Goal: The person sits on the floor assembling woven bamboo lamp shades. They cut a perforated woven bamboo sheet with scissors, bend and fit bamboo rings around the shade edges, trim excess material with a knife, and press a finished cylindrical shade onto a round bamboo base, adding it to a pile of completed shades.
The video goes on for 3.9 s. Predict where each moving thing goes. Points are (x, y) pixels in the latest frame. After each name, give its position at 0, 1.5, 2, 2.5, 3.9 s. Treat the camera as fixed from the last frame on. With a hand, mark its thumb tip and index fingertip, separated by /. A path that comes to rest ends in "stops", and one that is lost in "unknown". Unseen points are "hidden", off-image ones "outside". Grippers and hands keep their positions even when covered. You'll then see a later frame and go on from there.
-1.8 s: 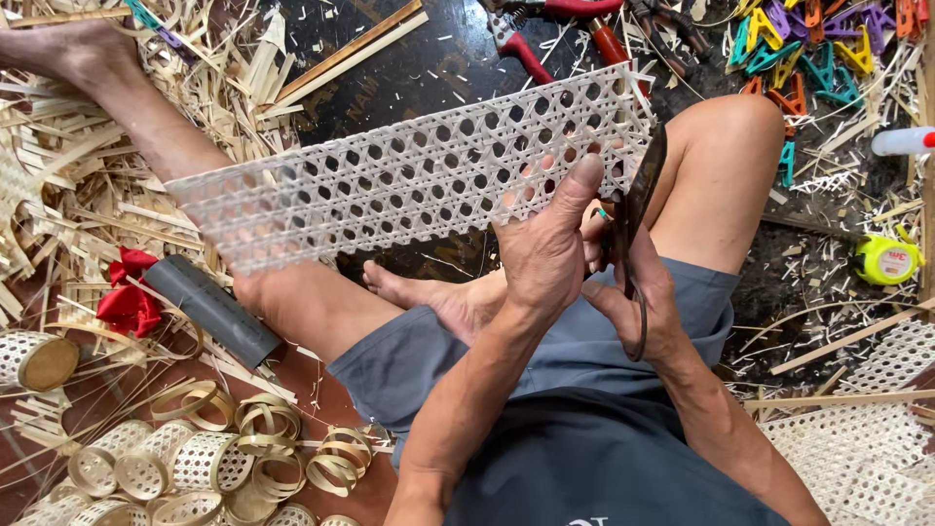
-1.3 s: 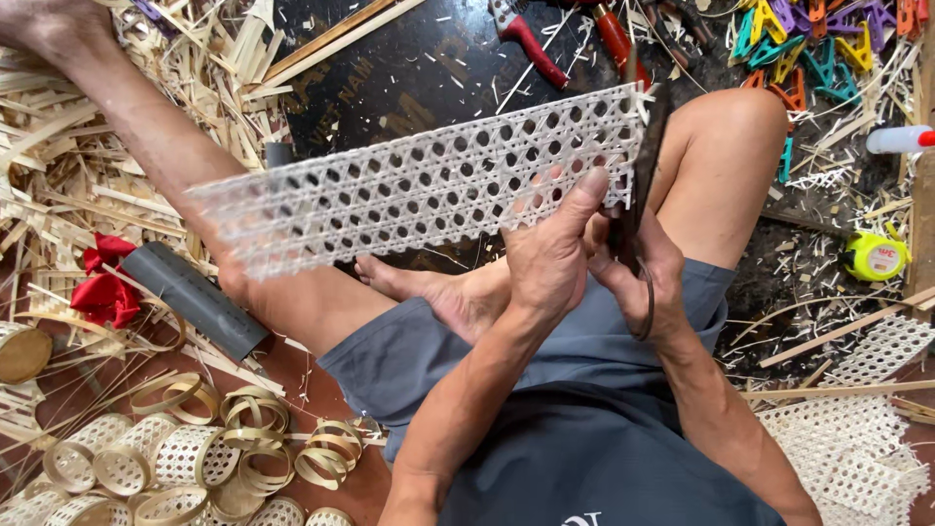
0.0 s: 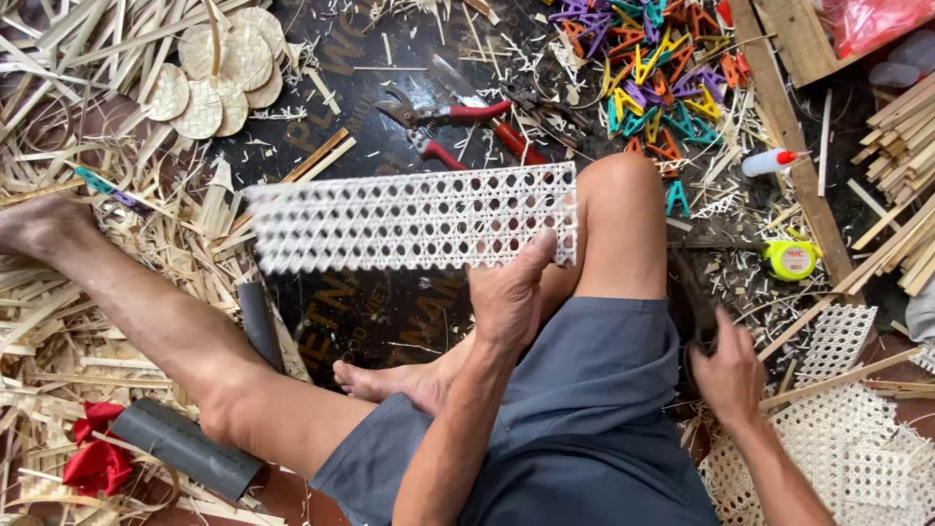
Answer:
perforated woven bamboo sheet: (416, 219) (270, 427) (262, 443) (284, 430) (241, 475)
left hand: (544, 241)/(521, 200) (253, 460)/(239, 426) (307, 484)/(229, 441) (333, 427)/(220, 434) (293, 471)/(193, 496)
right hand: (691, 336)/(719, 305) (283, 402)/(276, 404) (284, 424)/(271, 413) (301, 424)/(288, 432) (229, 398)/(191, 398)

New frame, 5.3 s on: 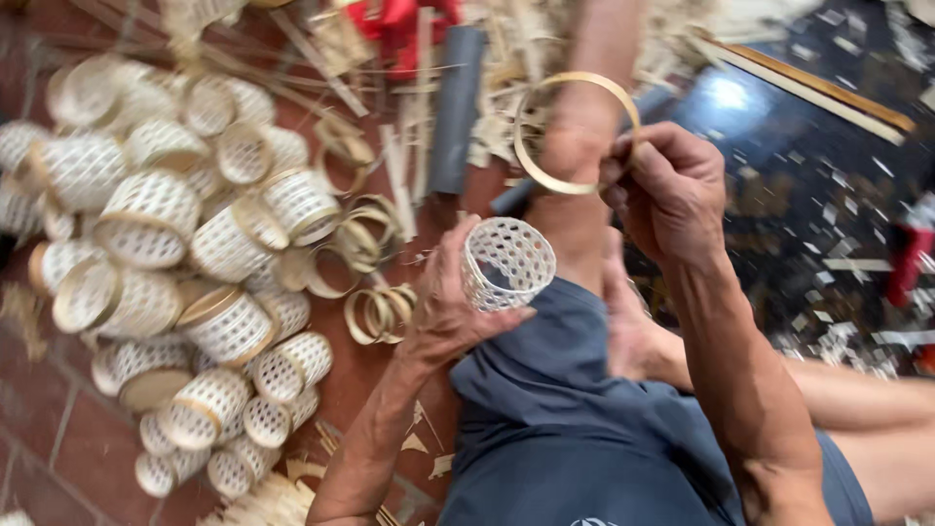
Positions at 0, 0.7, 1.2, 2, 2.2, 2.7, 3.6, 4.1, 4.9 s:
perforated woven bamboo sheet: (507, 264) (687, 322) (681, 332) (721, 329) (717, 322) (728, 328) (722, 315) (708, 312) (717, 291)
bamboo ring: (576, 133) (808, 338) (779, 323) (745, 324) (725, 321) (737, 324) (731, 304) (737, 282) (713, 280)
left hand: (529, 315)/(472, 219) (675, 372)/(679, 264) (668, 376)/(679, 281) (687, 348)/(754, 292) (673, 339)/(737, 282) (676, 338)/(747, 284) (691, 343)/(756, 266) (688, 345)/(716, 257) (703, 260)/(710, 255)
right hand: (643, 144)/(627, 153) (912, 366)/(879, 335) (839, 351)/(843, 323) (775, 314)/(777, 304) (757, 319)/(755, 302) (764, 320)/(755, 307) (738, 337)/(758, 314) (758, 312)/(748, 303) (740, 270)/(737, 252)

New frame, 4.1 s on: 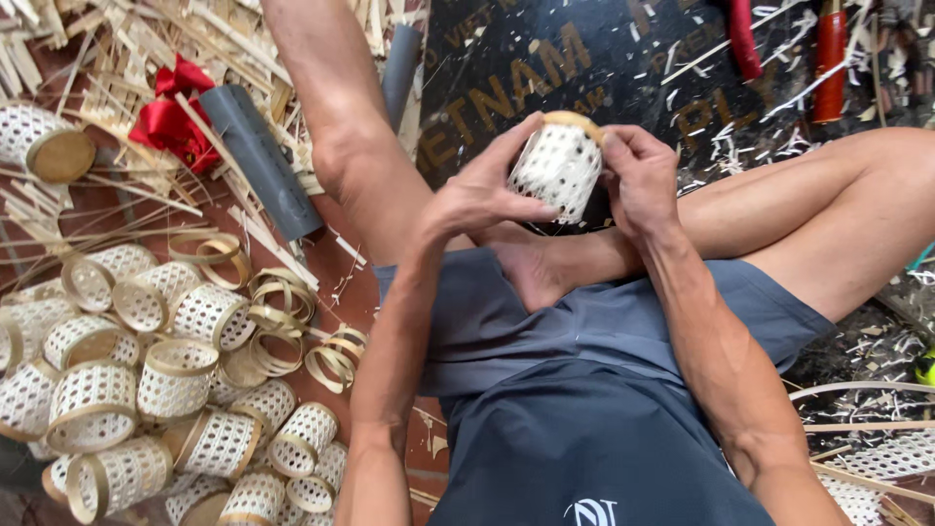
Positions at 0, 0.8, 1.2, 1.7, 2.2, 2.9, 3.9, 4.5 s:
perforated woven bamboo sheet: (557, 171) (560, 144) (563, 142) (557, 160) stops
bamboo ring: (571, 124) (559, 135) (559, 128) (535, 120) (535, 120) (535, 120) (535, 120) hidden
bamboo ring: hidden hidden hidden hidden hidden (279, 247) (334, 243) (246, 272)
left hand: (548, 214)/(530, 116) (530, 125)/(537, 115) (533, 136)/(536, 109) (244, 224)/(241, 217) (257, 298)/(250, 288) (304, 261)/(302, 266) (362, 296)/(356, 291) (297, 322)/(288, 310)
right hand: (603, 140)/(594, 137) (567, 111)/(554, 97) (576, 112)/(573, 104) (393, 185)/(368, 237) (380, 181)/(358, 228) (403, 166)/(366, 227) (385, 268)/(375, 250) (363, 235)/(356, 231)

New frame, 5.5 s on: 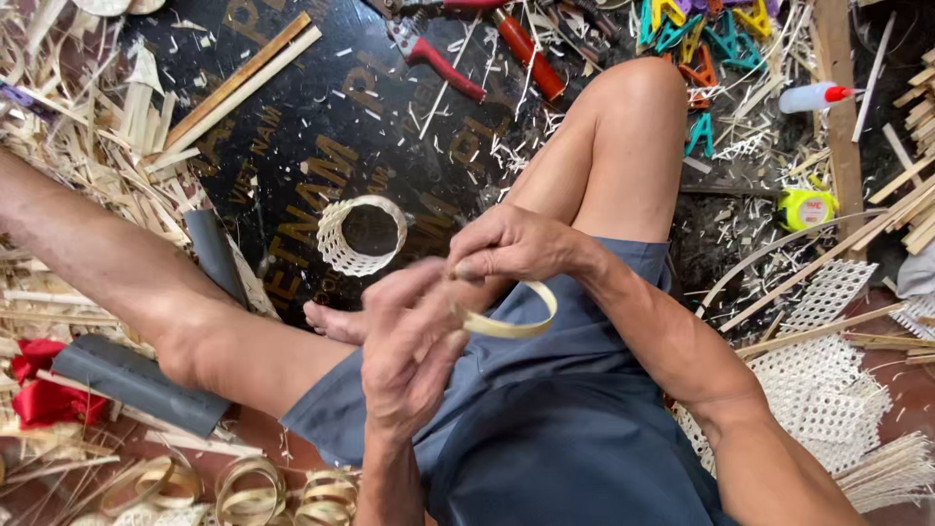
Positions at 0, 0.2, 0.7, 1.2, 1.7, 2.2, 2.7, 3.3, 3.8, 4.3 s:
bamboo ring: (508, 304) (515, 285) (477, 309) (463, 306) (456, 302) (438, 311) (435, 306) (436, 230) (457, 297) (456, 234)
left hand: (464, 325)/(450, 289) (467, 285)/(464, 261) (440, 282)/(421, 258) (433, 288)/(421, 271) (418, 285)/(406, 268) (404, 295)/(395, 292) (403, 305)/(386, 279) (405, 296)/(405, 274) (432, 327)/(436, 311) (436, 282)/(429, 251)
right hand: (467, 267)/(456, 275) (471, 269)/(459, 271) (486, 268)/(477, 253) (457, 256)/(439, 246) (452, 257)/(435, 246) (435, 278)/(411, 249) (428, 272)/(413, 262) (484, 240)/(481, 223) (483, 297)/(469, 295) (650, 21)/outside

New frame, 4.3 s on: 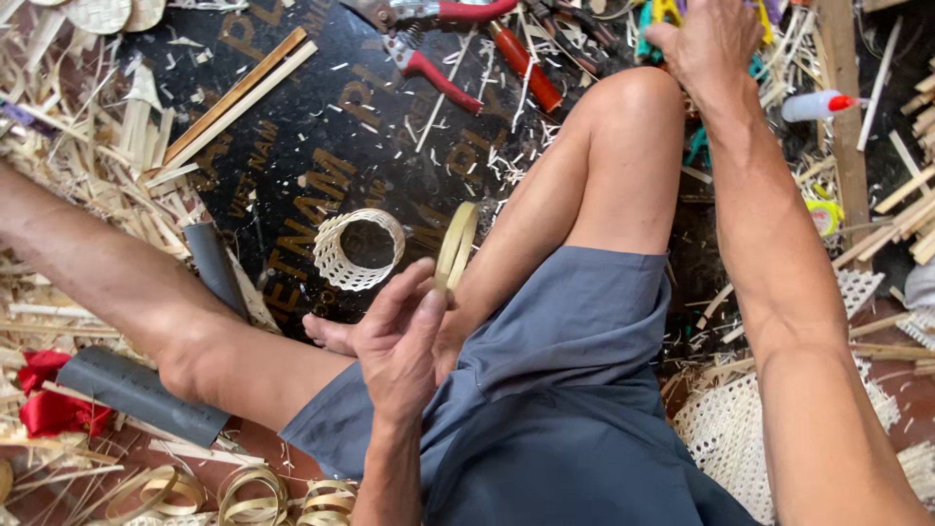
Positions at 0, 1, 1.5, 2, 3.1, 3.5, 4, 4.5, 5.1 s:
bamboo ring: (456, 251) (495, 236) (496, 250) (494, 254) (481, 330) (492, 341) (489, 343) (502, 333) (486, 256)
yellow plastic clip: hidden (563, 274) (566, 277) (567, 298) (540, 364) (537, 401) (517, 409) (538, 403) (476, 318)
left hand: (435, 301)/(428, 269) (498, 291)/(490, 255) (502, 305)/(495, 271) (502, 311)/(494, 281) (471, 378)/(468, 363) (470, 386)/(466, 368) (472, 364)/(473, 340) (459, 307)/(449, 289) (479, 345)/(455, 293)
right hand: (654, 29)/outside (580, 291)/(565, 257) (585, 301)/(578, 264) (586, 319)/(574, 267) (570, 322)/(533, 300) (532, 371)/(531, 364) (523, 390)/(539, 379) (552, 363)/(553, 369) (505, 309)/(496, 298)

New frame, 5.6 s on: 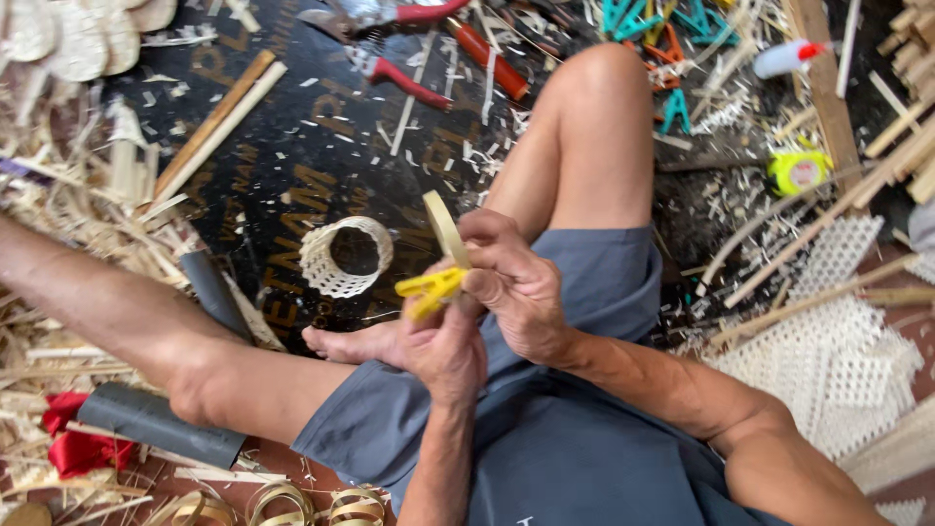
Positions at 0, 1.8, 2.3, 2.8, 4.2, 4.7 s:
bamboo ring: (446, 234) (428, 311) (409, 310) hidden hidden hidden
yellow plastic clip: (431, 289) (401, 293) (390, 286) hidden outside hidden
glue bottle with red cap: (786, 57) hidden (615, 212) (606, 230) (805, 58) (797, 45)
left hand: (468, 296)/(446, 266) (417, 348)/(385, 324) (408, 346)/(372, 324) unknown

